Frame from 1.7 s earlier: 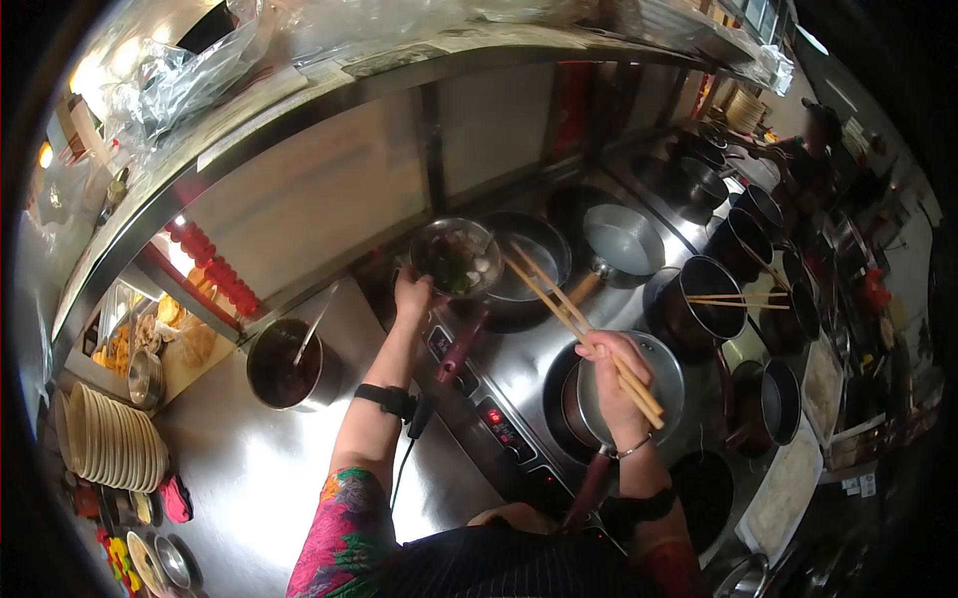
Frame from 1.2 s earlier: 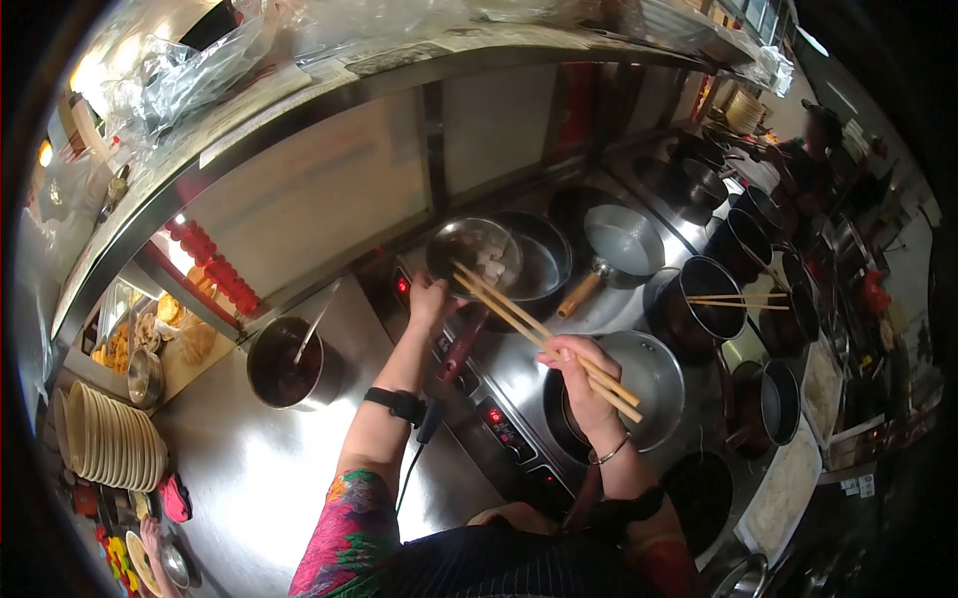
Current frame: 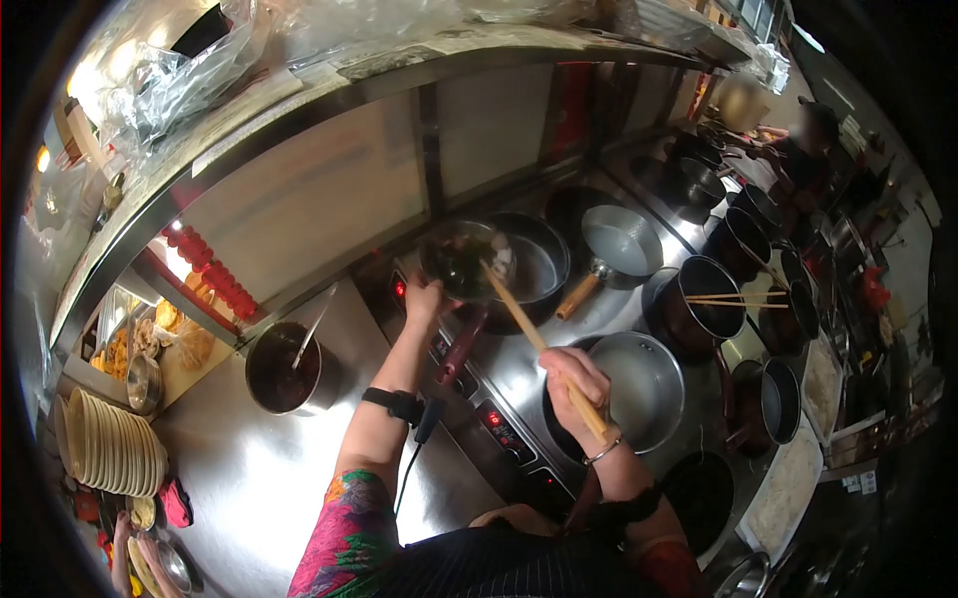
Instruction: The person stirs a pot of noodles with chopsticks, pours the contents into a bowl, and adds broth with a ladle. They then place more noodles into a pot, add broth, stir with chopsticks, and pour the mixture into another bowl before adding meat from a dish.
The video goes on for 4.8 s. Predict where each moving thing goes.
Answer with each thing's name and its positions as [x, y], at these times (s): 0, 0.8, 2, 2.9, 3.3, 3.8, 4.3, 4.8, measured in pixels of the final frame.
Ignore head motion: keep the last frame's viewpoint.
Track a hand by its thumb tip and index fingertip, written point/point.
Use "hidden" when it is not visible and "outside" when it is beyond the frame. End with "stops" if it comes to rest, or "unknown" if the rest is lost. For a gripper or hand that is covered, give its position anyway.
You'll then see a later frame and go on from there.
pair of long wooden chopsticks: [542, 347] [541, 347] [558, 341] [565, 329] [580, 335] [573, 331] [573, 329] [587, 316]
right hand: [552, 367]/[551, 354] [551, 367]/[548, 355] [559, 360]/[558, 345] [562, 335]/[562, 320] [594, 333]/[587, 324] [581, 334]/[575, 323] [579, 328]/[574, 319] [597, 319]/[593, 309]

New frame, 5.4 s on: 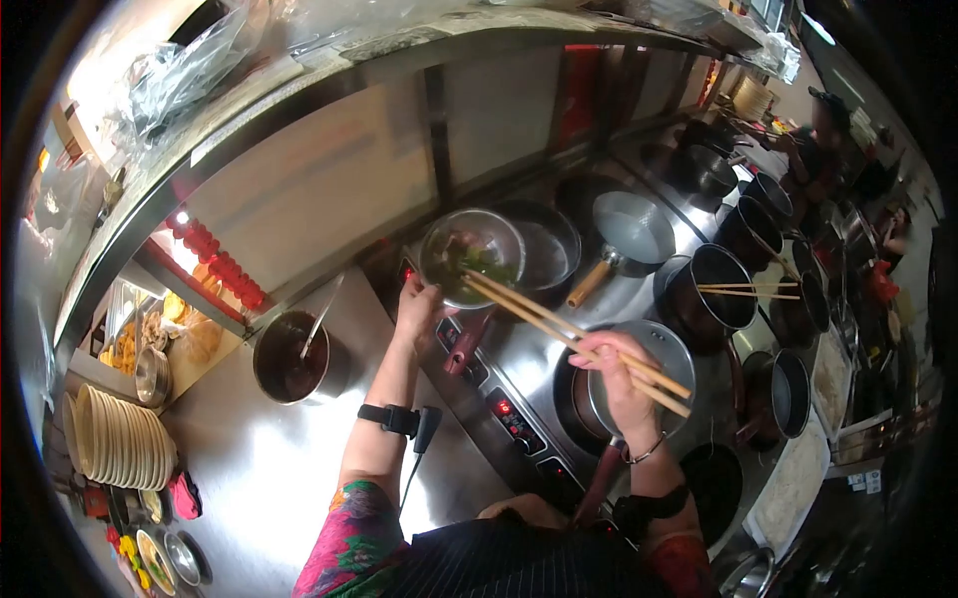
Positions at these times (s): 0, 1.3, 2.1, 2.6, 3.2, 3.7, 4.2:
small steel bowl of greens and meat: [472, 257] [441, 277] [402, 288] [402, 286] [410, 283] stops
pair of long wooden chopsticks: [576, 341] [568, 360] [564, 281] [567, 301] [666, 386] [743, 452] [687, 449]
left hand: [438, 285]/[437, 276] [418, 312]/[415, 309] [384, 308]/[381, 311] [386, 318]/[386, 320] [342, 372]/[347, 370] [323, 357]/[331, 355] [458, 332]/[447, 317]
right hand: [602, 346]/[590, 340] [618, 378]/[604, 367] [565, 272]/[558, 273] [572, 293]/[566, 287] [729, 389]/[712, 371] [783, 514]/[779, 489] [733, 493]/[724, 472]

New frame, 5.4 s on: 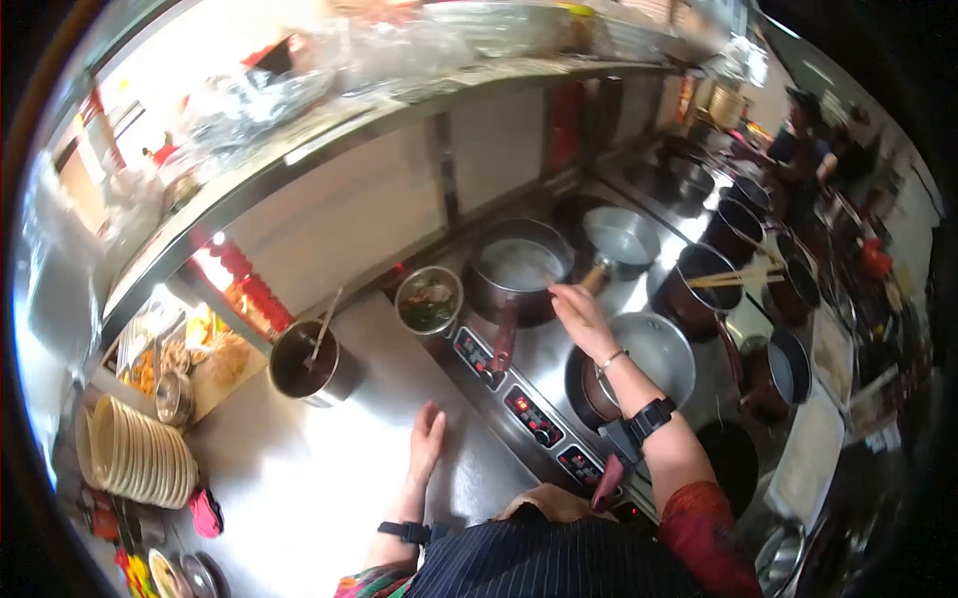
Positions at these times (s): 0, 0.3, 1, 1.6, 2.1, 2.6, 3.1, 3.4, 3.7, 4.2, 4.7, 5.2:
pair of long wooden chopsticks: [527, 298] [499, 303] stops
long steel ladle: [747, 585] [747, 585] [747, 585] [747, 585] [747, 585] [747, 585] [747, 585] [747, 585] [747, 585] [740, 595] outside outside
left hand: [441, 415]/[431, 401] [415, 475]/[400, 458] [411, 539]/[382, 525] [414, 543]/[387, 526] [418, 550]/[396, 526] [405, 565]/[397, 534] [401, 555]/[399, 531] [400, 544]/[396, 524] [433, 542]/[418, 522] [672, 542]/[672, 531] [727, 436]/[729, 427] [718, 414]/[716, 409]
right hand: [559, 304]/[558, 290] [573, 345]/[571, 308] [564, 484]/[553, 475] [500, 518]/[490, 509] [467, 555]/[462, 541] [493, 563]/[493, 553] [510, 597]/[512, 589] [530, 597]/[529, 588] outside outside outside outside

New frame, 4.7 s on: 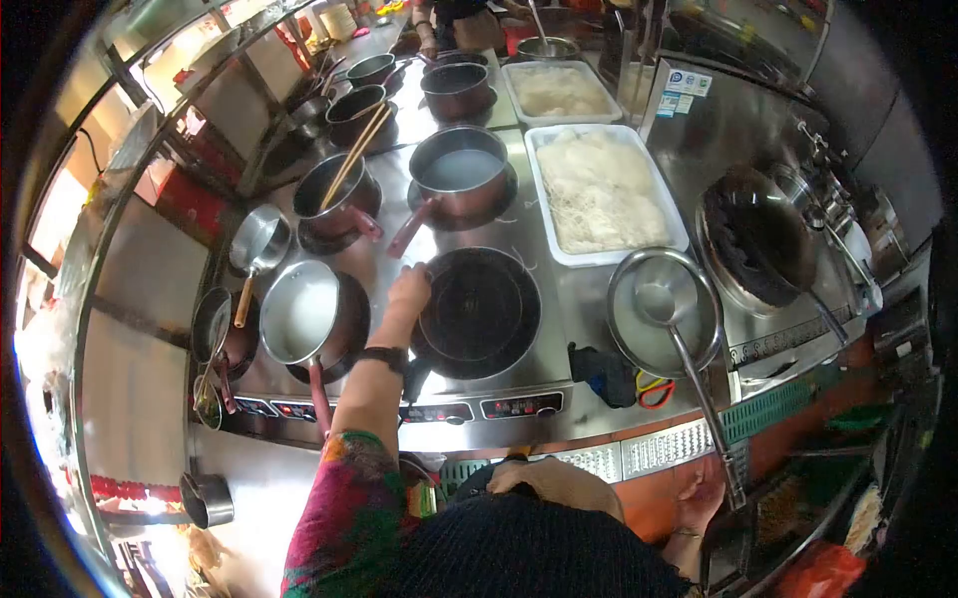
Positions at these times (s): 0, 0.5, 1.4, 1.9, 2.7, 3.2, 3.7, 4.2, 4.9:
left hand: [424, 280]/[423, 271] [420, 265]/[421, 261] [522, 260]/[510, 253] [557, 217]/[555, 212] [541, 208]/[534, 205] [572, 201]/[569, 206] [580, 227]/[584, 230] [593, 277]/[590, 260] [557, 386]/[555, 372]
right hand: [726, 476]/[710, 460] [653, 461]/[643, 458] [685, 415]/[678, 412] [684, 408]/[675, 405] [682, 403]/[672, 401] [679, 403]/[669, 401] [672, 408]/[663, 407] [678, 433]/[669, 435] [648, 402]/[644, 399]

